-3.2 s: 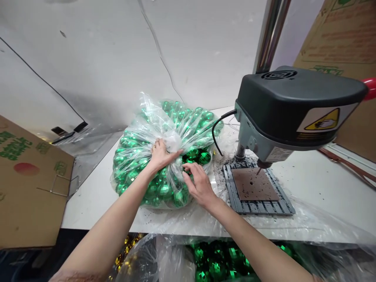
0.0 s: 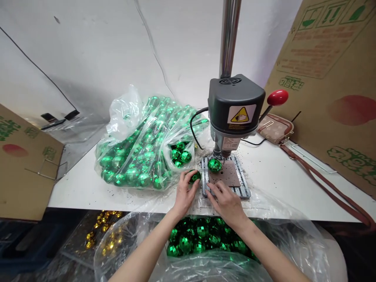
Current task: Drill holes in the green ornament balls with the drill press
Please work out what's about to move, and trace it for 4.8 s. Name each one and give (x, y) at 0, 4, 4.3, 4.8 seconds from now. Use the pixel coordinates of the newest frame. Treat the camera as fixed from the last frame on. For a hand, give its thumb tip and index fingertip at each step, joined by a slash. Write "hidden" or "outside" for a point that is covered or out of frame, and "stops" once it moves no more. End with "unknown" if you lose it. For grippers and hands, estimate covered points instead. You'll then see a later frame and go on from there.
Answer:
drill press lever with red knob: (276, 99) (279, 104) (281, 131) (275, 143)
green faceted ornament ball: (215, 165) (224, 167) stops
left hand: (197, 180)/(197, 171) (228, 175)/(221, 162) stops
right hand: (210, 191)/(207, 183) (272, 69)/(280, 105) (280, 108)/(284, 143) (279, 134)/(287, 159)

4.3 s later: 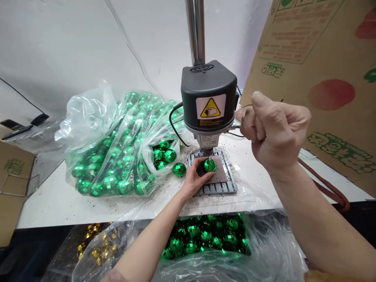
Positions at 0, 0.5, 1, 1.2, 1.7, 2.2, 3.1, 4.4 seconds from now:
drill press lever with red knob: (258, 125) (252, 139) (249, 144) (250, 145) (252, 139) (250, 130) (261, 121) (262, 119)
green faceted ornament ball: (210, 165) (210, 166) (210, 166) (211, 166) (210, 165) (197, 240) hidden hidden
green faceted ornament ball: (179, 169) (179, 169) (179, 169) (179, 169) (179, 169) (179, 169) (188, 167) (209, 165)
left hand: (214, 172)/(207, 159) (214, 173)/(207, 159) (215, 173)/(207, 160) (215, 173)/(208, 160) (214, 173)/(207, 159) (203, 244)/(204, 231) (188, 160)/(190, 157) (214, 172)/(206, 160)
right hand: (253, 98)/(261, 139) (254, 130)/(267, 156) (246, 146)/(264, 164) (243, 147)/(266, 163) (250, 134)/(265, 157) (258, 85)/(265, 117) (258, 88)/(260, 129) (260, 86)/(264, 125)

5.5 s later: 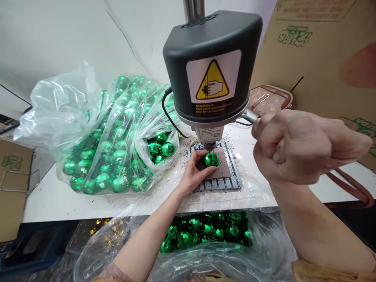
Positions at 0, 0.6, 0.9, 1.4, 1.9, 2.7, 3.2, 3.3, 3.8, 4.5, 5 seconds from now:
drill press lever with red knob: hidden (268, 142) (266, 144) (289, 100) (281, 107) (287, 102) (299, 101) (297, 99) (295, 101) (275, 133) (267, 142)
green faceted ornament ball: (211, 160) (212, 160) (211, 160) (205, 169) (190, 243) hidden hidden hidden hidden hidden hidden
green faceted ornament ball: (168, 149) (168, 149) (168, 149) (168, 149) (168, 149) (181, 154) (204, 157) (205, 157) (212, 161) stops
left hand: (216, 168)/(208, 155) (216, 168)/(207, 155) (217, 167)/(208, 155) (213, 174)/(202, 164) (192, 255)/(197, 233) (186, 155)/(180, 145) (206, 161)/(200, 148) (208, 162)/(201, 149) (217, 168)/(209, 153) stops

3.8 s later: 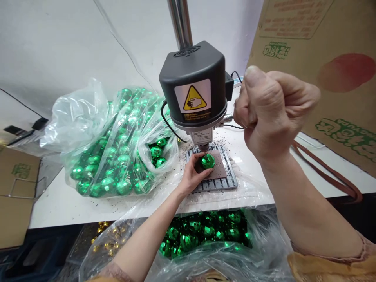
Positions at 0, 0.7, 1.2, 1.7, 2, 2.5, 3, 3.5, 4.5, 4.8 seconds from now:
drill press lever with red knob: (253, 110) (246, 133) (245, 141) (244, 125) (243, 113) (241, 111) (242, 111) stops
green faceted ornament ball: (208, 162) (208, 162) (208, 162) (208, 162) (196, 188) (170, 241) hidden hidden hidden hidden
green faceted ornament ball: hidden hidden hidden hidden hidden hidden (157, 159) (172, 162) (203, 160) (204, 162)
left hand: (213, 169)/(205, 155) (213, 170)/(205, 156) (213, 170)/(204, 156) (213, 169)/(204, 156) (203, 197)/(195, 182) (174, 236)/(179, 223) (166, 163)/(166, 161) (173, 152)/(177, 150) (208, 165)/(202, 152) (212, 170)/(205, 155)
right hand: (247, 73)/(260, 119) (255, 126)/(265, 151) (238, 140)/(270, 158) unknown

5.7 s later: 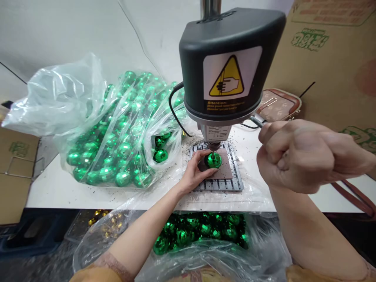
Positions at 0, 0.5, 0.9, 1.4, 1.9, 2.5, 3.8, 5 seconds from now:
drill press lever with red knob: (276, 139) (274, 145) (293, 112) (286, 112) (287, 113) (303, 110) (299, 117) hidden
green faceted ornament ball: (214, 161) (214, 160) (213, 163) (156, 243) (147, 266) (147, 266) (147, 266) hidden
green faceted ornament ball: (160, 156) (160, 156) (160, 156) (160, 156) (161, 155) (195, 156) (215, 161) (215, 160)
left hand: (217, 169)/(211, 153) (217, 170)/(211, 154) (216, 167)/(209, 153) (165, 241)/(172, 226) (161, 161)/(171, 157) (191, 151)/(194, 143) (219, 169)/(213, 151) (218, 169)/(213, 152)
right hand: (276, 128)/(311, 160) (268, 146)/(299, 168) (326, 57)/(318, 124) (329, 36)/(308, 109) (326, 52)/(297, 113) (320, 56)/(307, 121) (318, 72)/(309, 134) unknown

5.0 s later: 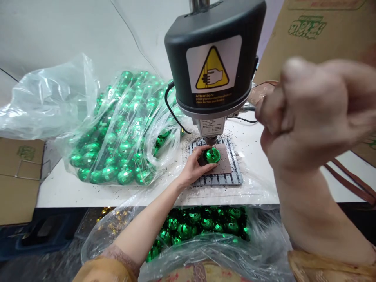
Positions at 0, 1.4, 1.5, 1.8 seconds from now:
drill press lever with red knob: hidden (266, 138) (268, 130) (279, 90)
green faceted ornament ball: (213, 156) (213, 157) (212, 156) (195, 168)
left hand: (217, 165)/(211, 148) (217, 164)/(210, 149) (217, 164)/(209, 148) (206, 174)/(200, 160)

